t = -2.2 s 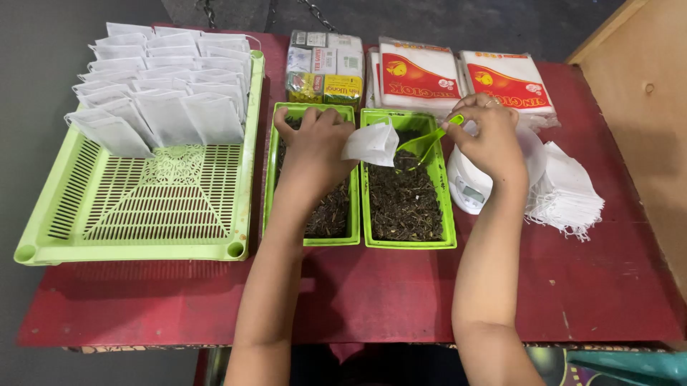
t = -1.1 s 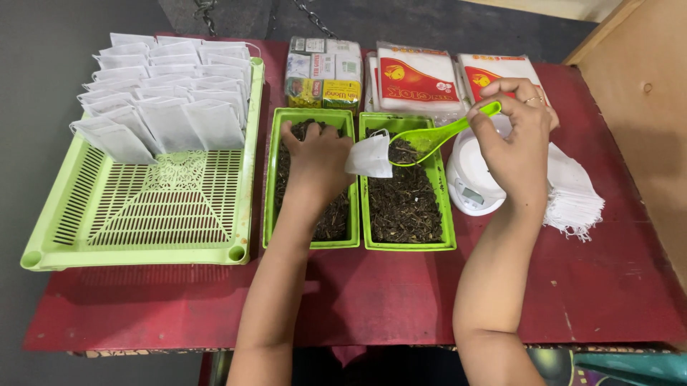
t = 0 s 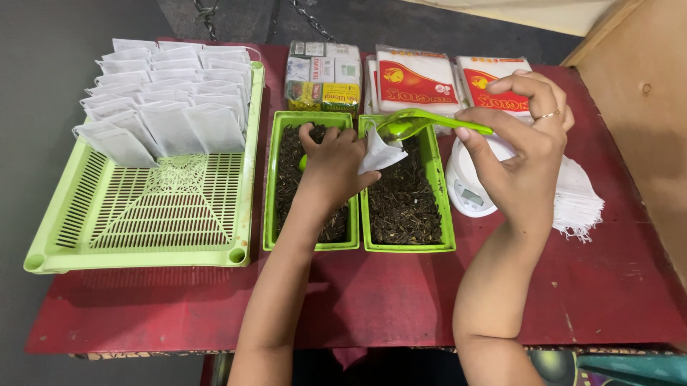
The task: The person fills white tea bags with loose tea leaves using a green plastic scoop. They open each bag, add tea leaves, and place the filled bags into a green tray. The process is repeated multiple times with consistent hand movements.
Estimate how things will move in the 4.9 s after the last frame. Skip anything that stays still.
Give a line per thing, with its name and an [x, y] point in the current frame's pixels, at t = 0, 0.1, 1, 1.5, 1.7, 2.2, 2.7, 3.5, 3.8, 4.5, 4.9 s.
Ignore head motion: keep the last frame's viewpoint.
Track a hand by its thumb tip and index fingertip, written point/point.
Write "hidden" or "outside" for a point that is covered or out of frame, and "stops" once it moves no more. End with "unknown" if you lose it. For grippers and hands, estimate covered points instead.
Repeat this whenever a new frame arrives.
white drawstring tea bag: [380, 152] [380, 151] [374, 136] [374, 136] [373, 132] [377, 133] [383, 133] [392, 140] [392, 139] [390, 130] [393, 116]
green plastic scoop: [425, 118] [424, 116] [447, 109] [454, 113] [436, 145] [419, 164] [409, 167] stops
left hand: [378, 177]/[361, 159] [378, 175]/[361, 159] [373, 163]/[357, 147] [372, 162]/[357, 147] [370, 161]/[355, 138] [374, 160]/[360, 141] [381, 159]/[365, 137] [381, 143]/[378, 134] [378, 142]/[376, 135] [383, 159]/[363, 146] [395, 151]/[371, 138]
right hand: [460, 123]/[460, 117] [462, 124]/[460, 116] [498, 115]/[496, 108] [496, 111]/[497, 108] [457, 135]/[454, 130] [442, 147]/[449, 144] [403, 150]/[400, 136] [414, 132]/[413, 125] [415, 127]/[409, 127] [424, 121]/[419, 105] [398, 150]/[395, 137]

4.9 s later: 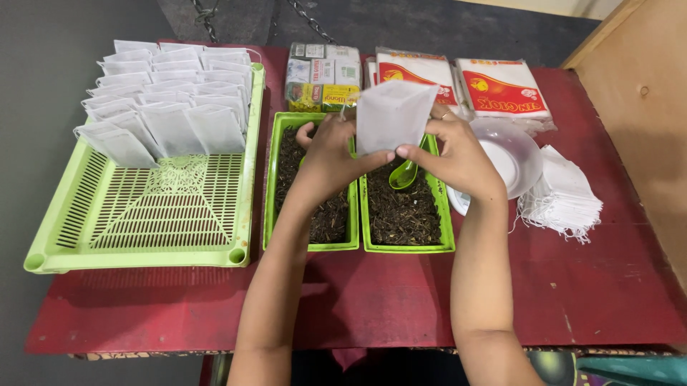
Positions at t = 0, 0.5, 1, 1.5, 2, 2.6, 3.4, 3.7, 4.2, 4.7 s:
white drawstring tea bag: [393, 118] [397, 109] [398, 110] [405, 107] [400, 140] [402, 151] [386, 159] [394, 150] [390, 160] [387, 148]
left hand: [395, 153]/[371, 140] [385, 152]/[379, 147] [397, 156]/[380, 136] [387, 148]/[380, 137] [386, 164]/[373, 143] [399, 151]/[391, 126] [381, 141]/[385, 134] [385, 138]/[378, 115] [392, 151]/[392, 136] [371, 133]/[370, 130]
right hand: [397, 152]/[395, 139] [398, 151]/[400, 136] [398, 156]/[398, 144] [407, 152]/[406, 131] [400, 153]/[399, 120] [400, 147]/[404, 139] [399, 150]/[393, 137] [402, 141]/[405, 134] [398, 145]/[395, 138] [411, 135]/[409, 127]

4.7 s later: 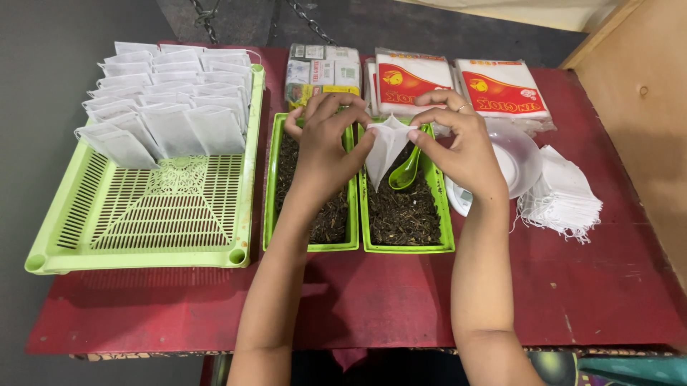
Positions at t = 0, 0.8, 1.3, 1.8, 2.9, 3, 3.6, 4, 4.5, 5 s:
white drawstring tea bag: [386, 148] [388, 161] [384, 170] [383, 164] [387, 145] [389, 141] [392, 142] stops
left hand: [371, 133]/[370, 130] [382, 145]/[381, 139] [387, 151]/[383, 147] [400, 159]/[390, 140] [375, 167]/[365, 147] [374, 162]/[363, 145] [372, 164]/[365, 142] [372, 166]/[366, 142] stops
right hand: [411, 135]/[409, 128] [407, 146]/[406, 137] [402, 150]/[399, 146] [402, 150]/[396, 144] [412, 141]/[410, 126] [415, 143]/[408, 113] [420, 158]/[427, 150] [430, 161]/[433, 147] [420, 158]/[422, 156] [426, 153]/[427, 150]

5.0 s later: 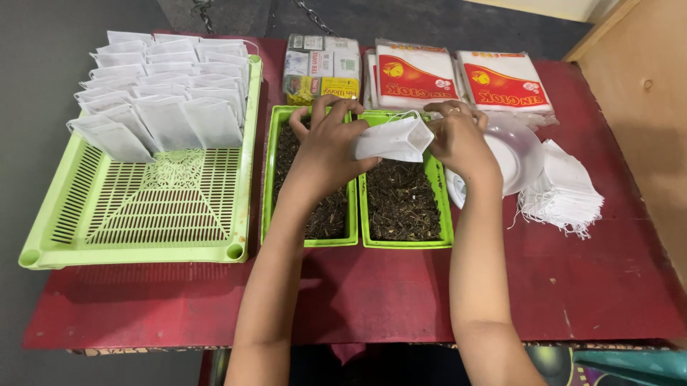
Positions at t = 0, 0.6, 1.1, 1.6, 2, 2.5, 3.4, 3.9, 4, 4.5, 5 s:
white drawstring tea bag: [394, 140] [395, 142] [396, 144] [392, 143] [374, 138] [386, 146] [381, 136] stops
green plastic scoop: [406, 168] [403, 168] [397, 170] [409, 168] [442, 134] [456, 120] [466, 85] [423, 152] [418, 156] [409, 151] [400, 157]
left hand: [373, 163]/[366, 138] [374, 165]/[368, 140] [373, 165]/[367, 140] [371, 164]/[363, 141] [353, 158]/[344, 142] [375, 174]/[363, 152] [374, 165]/[360, 149] [360, 159]/[352, 143] stops
right hand: [427, 147]/[428, 144] [437, 148]/[435, 144] [432, 156]/[428, 152] [439, 135]/[441, 142] [478, 114]/[481, 126] [503, 105]/[500, 112] [517, 94]/[508, 85] [441, 138]/[447, 138] [440, 140]/[444, 145] [426, 138]/[429, 135] [411, 147]/[412, 145]

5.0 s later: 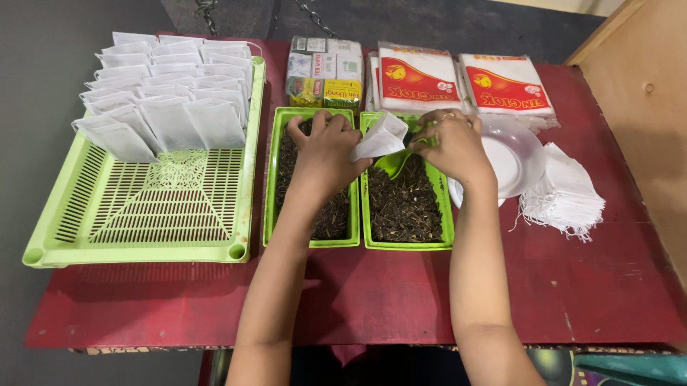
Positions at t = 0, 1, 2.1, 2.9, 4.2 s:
white drawstring tea bag: [381, 138] [378, 141] [373, 147] [383, 156] [382, 128]
green plastic scoop: [401, 159] [415, 153] [435, 145] [440, 121] [420, 159]
left hand: [362, 162]/[354, 146] [361, 165]/[352, 148] [355, 171]/[345, 158] [377, 179]/[360, 169] [376, 150]/[364, 138]
right hand: [413, 149]/[414, 147] [434, 138]/[434, 138] [465, 129]/[462, 127] [472, 117]/[470, 114] [433, 144]/[437, 144]

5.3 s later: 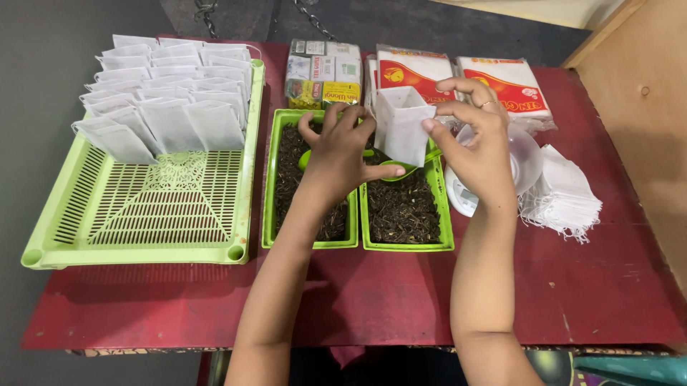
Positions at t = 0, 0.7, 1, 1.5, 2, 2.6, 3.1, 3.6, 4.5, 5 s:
white drawstring tea bag: [404, 125] [394, 116] [391, 115] [406, 99] [421, 116] [405, 114] [405, 123] [406, 114] [402, 114] [400, 110]
left hand: [397, 171]/[372, 132] [398, 156]/[378, 143] [397, 152]/[369, 151] [383, 142]/[375, 132] [385, 144]/[376, 130] [400, 153]/[382, 145] [397, 167]/[374, 157] [408, 154]/[385, 143] [396, 130]/[387, 125] [376, 124]/[372, 126]
right hand: [426, 121]/[434, 123] [401, 165]/[405, 145] [396, 161]/[400, 145] [398, 146]/[400, 131] [398, 153]/[403, 124] [405, 131]/[402, 123] [403, 143]/[401, 131] [406, 131]/[409, 120] [405, 125]/[405, 113] [403, 127]/[405, 120]

